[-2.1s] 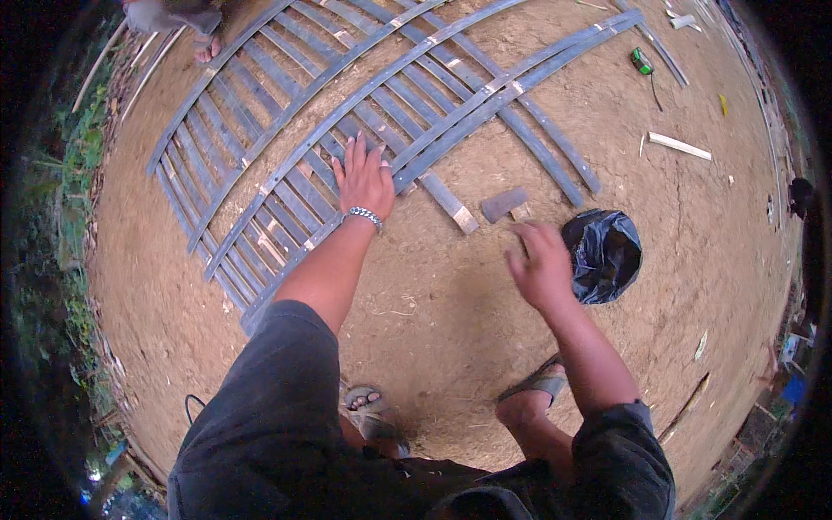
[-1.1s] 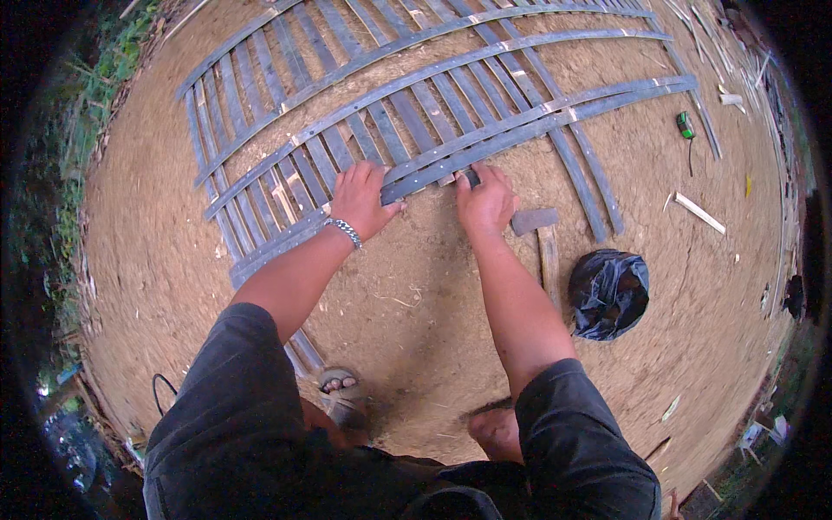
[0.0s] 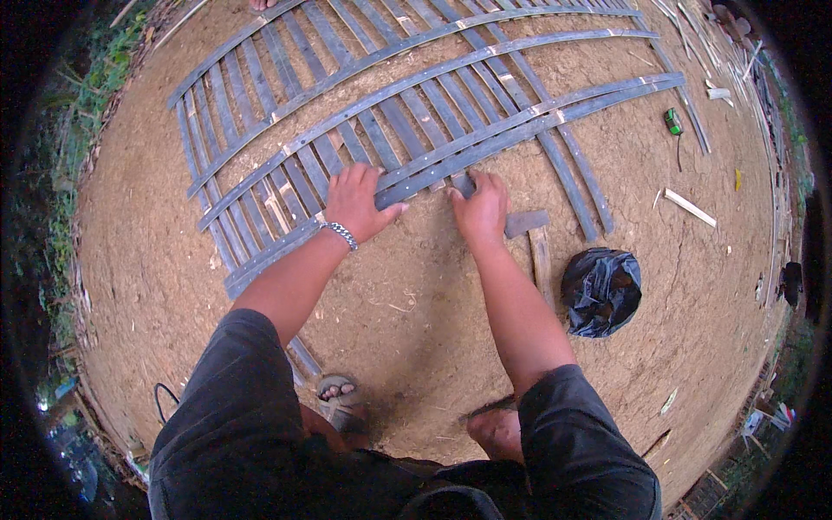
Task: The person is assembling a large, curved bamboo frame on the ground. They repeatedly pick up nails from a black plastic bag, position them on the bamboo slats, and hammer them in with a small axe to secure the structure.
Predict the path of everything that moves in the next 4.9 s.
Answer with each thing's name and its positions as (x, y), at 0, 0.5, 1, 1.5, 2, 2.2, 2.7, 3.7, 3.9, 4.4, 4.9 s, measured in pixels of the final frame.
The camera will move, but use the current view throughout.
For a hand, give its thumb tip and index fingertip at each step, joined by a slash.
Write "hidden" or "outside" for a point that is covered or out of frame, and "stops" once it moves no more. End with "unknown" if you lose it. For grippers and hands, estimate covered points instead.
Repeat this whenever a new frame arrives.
short flat bamboo piece: (465, 188) (472, 205) stops
bunch of dark nails: hidden hidden hidden hidden hidden hidden (605, 299) (464, 312) (461, 316) (421, 143) (427, 153)
left hand: (397, 204)/(376, 170) (396, 155)/(379, 130) (391, 157)/(379, 134) (395, 156)/(383, 133) (502, 311)/(507, 289) (509, 368)/(513, 351) (482, 357)/(481, 342) (461, 322)/(460, 309) (464, 320)/(459, 310) (438, 143)/(433, 139) (440, 151)/(436, 148)
right hand: (456, 193)/(475, 173) (503, 321)/(512, 300) (591, 300)/(591, 289) (595, 300)/(598, 284) (600, 297)/(600, 286) (590, 297)/(592, 290) (611, 296)/(610, 290) (474, 318)/(478, 301) (480, 321)/(489, 302) (531, 301)/(550, 280) (534, 320)/(553, 294)

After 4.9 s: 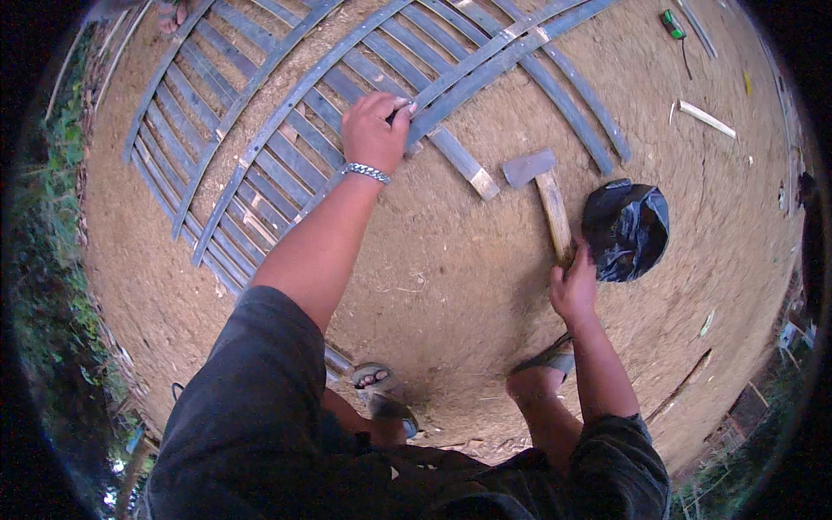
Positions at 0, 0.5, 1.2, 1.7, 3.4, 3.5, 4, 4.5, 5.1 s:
small axe with wooden handle: (549, 195) (459, 124) (459, 121) (466, 114) (527, 75) (527, 76) (476, 139) (478, 110) (457, 127)
bunch of dark nails: (395, 114) (407, 115) (405, 111) (408, 114) hidden hidden (416, 110) (414, 111) hidden
left hand: (409, 108)/(405, 106) (412, 112)/(407, 110) (412, 112)/(408, 109) (414, 112)/(408, 107) (407, 102)/(396, 73) (411, 104)/(403, 76) (419, 108)/(420, 98) (420, 112)/(418, 103) (399, 110)/(383, 79)
right hand: (558, 269)/(575, 237) (491, 209)/(498, 169) (492, 203)/(498, 162) (498, 197)/(502, 158) (508, 178)/(515, 175) (512, 174)/(519, 170) (487, 218)/(498, 188) (493, 195)/(505, 156) (501, 193)/(505, 151)

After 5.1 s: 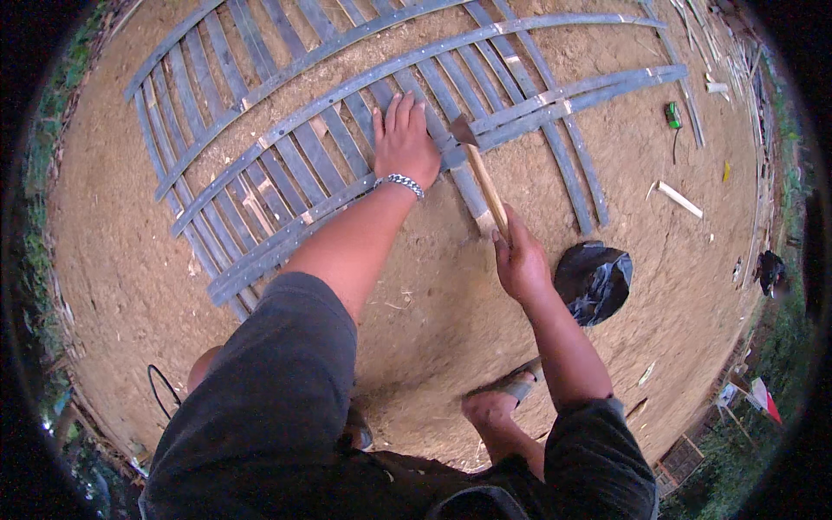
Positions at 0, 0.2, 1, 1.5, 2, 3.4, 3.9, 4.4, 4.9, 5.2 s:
small axe with wooden handle: (478, 169) (548, 135) (490, 164) (501, 145) (552, 126) (488, 167) (521, 152) (436, 59) outside (429, 40)
left hand: (424, 136)/(418, 103) (423, 136)/(419, 104) (440, 145)/(442, 129) (421, 136)/(423, 105) (422, 139)/(423, 105) (424, 138)/(422, 102) (398, 107)/(386, 76) (363, 40)/(341, 22) stops
right hand: (500, 234)/(512, 199) (518, 224)/(536, 191) (500, 236)/(511, 208) (509, 226)/(526, 188) (522, 217)/(537, 182) (500, 236)/(512, 207) (498, 220)/(510, 196) (463, 156)/(476, 123) (459, 117)/(473, 86) (468, 149)/(480, 124)

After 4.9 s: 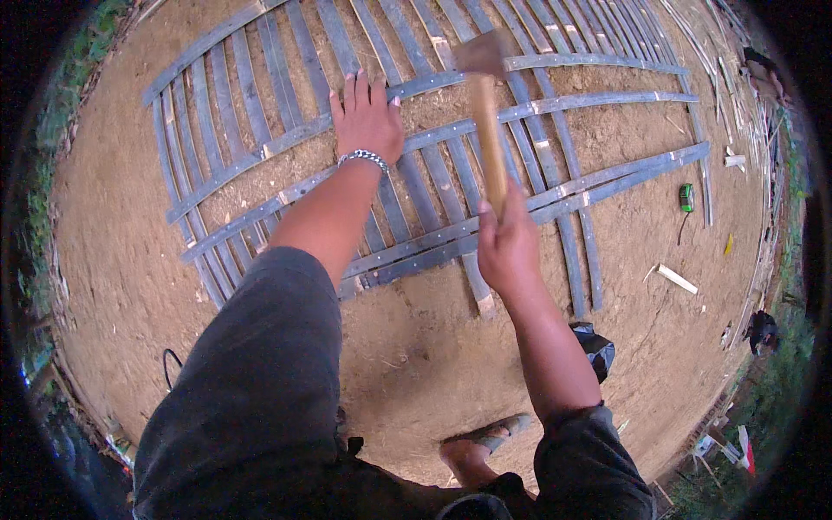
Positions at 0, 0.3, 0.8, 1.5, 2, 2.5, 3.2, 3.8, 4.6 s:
small axe with wooden handle: (485, 108) (474, 153) (525, 367) (502, 378) stops
bunch of dark nails: hidden hidden hidden hidden hidden hidden (435, 301) (424, 274) (406, 232)
left hand: (394, 100)/(379, 74) (398, 102)/(383, 75) (347, 116)/(331, 94) (398, 267)/(386, 236) (382, 266)/(372, 233) (381, 266)/(371, 229) (434, 309)/(431, 295) (453, 303)/(452, 293) (411, 234)/(406, 225)
right hand: (484, 212)/(504, 180) (486, 237)/(503, 211) (524, 401)/(539, 383) (486, 316)/(509, 294) (467, 289)/(487, 264) (468, 282)/(485, 262) (489, 319)/(498, 301) (493, 374)/(499, 359) (478, 301)/(497, 273)

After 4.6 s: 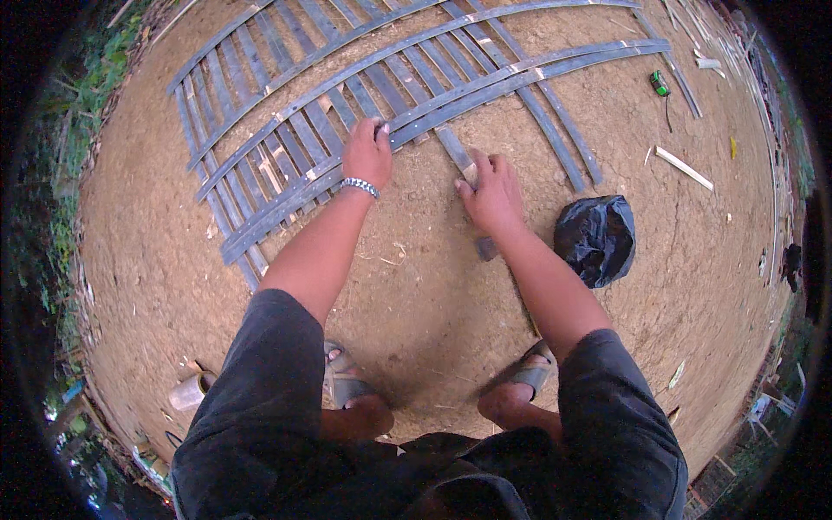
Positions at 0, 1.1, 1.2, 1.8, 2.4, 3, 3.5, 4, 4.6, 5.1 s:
small axe with wooden handle: (491, 253) (491, 253) (491, 253) (491, 253) (491, 253) (513, 266) (489, 200) (468, 145) (467, 140) (461, 141)
short flat bamboo piece: (458, 153) (483, 186) stops
bunch of dark nails: (381, 130) (414, 117) (411, 119) (419, 128) (418, 124) (422, 126) (426, 129) stops
left hand: (385, 130)/(380, 126) (427, 119)/(423, 106) (428, 119)/(422, 110) (429, 127)/(430, 119) (430, 124)/(430, 119) (433, 127)/(431, 122) stops
right hand: (465, 189)/(476, 156) (485, 268)/(505, 237) (486, 280)/(505, 249) (497, 270)/(519, 246) (491, 266)/(510, 245) (522, 321)/(538, 293) (476, 268)/(489, 240) (467, 213)/(482, 186) stops

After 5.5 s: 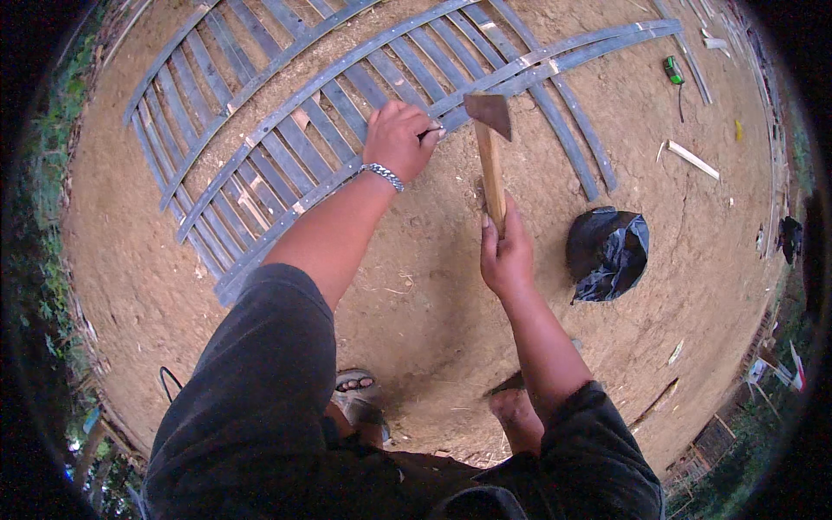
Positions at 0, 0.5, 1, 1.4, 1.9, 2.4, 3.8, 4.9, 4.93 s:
small axe with wooden handle: (489, 153) (502, 157) (477, 168) (466, 164) (489, 151) (517, 161) (526, 295) (526, 304) (527, 305)
left hand: (434, 136)/(432, 128) (401, 103)/(389, 80) (403, 104)/(396, 83) (406, 108)/(397, 83) (408, 110)/(397, 84) (401, 103)/(393, 82) (403, 97)/(385, 76) (586, 250)/(580, 248) (585, 250)/(579, 249)
right hand: (485, 223)/(501, 188) (484, 226)/(501, 192) (480, 229)/(492, 191) (482, 227)/(493, 191) (480, 219)/(495, 192) (489, 225)/(503, 203) (548, 330)/(553, 311) (536, 323)/(542, 300) (536, 323)/(541, 300)

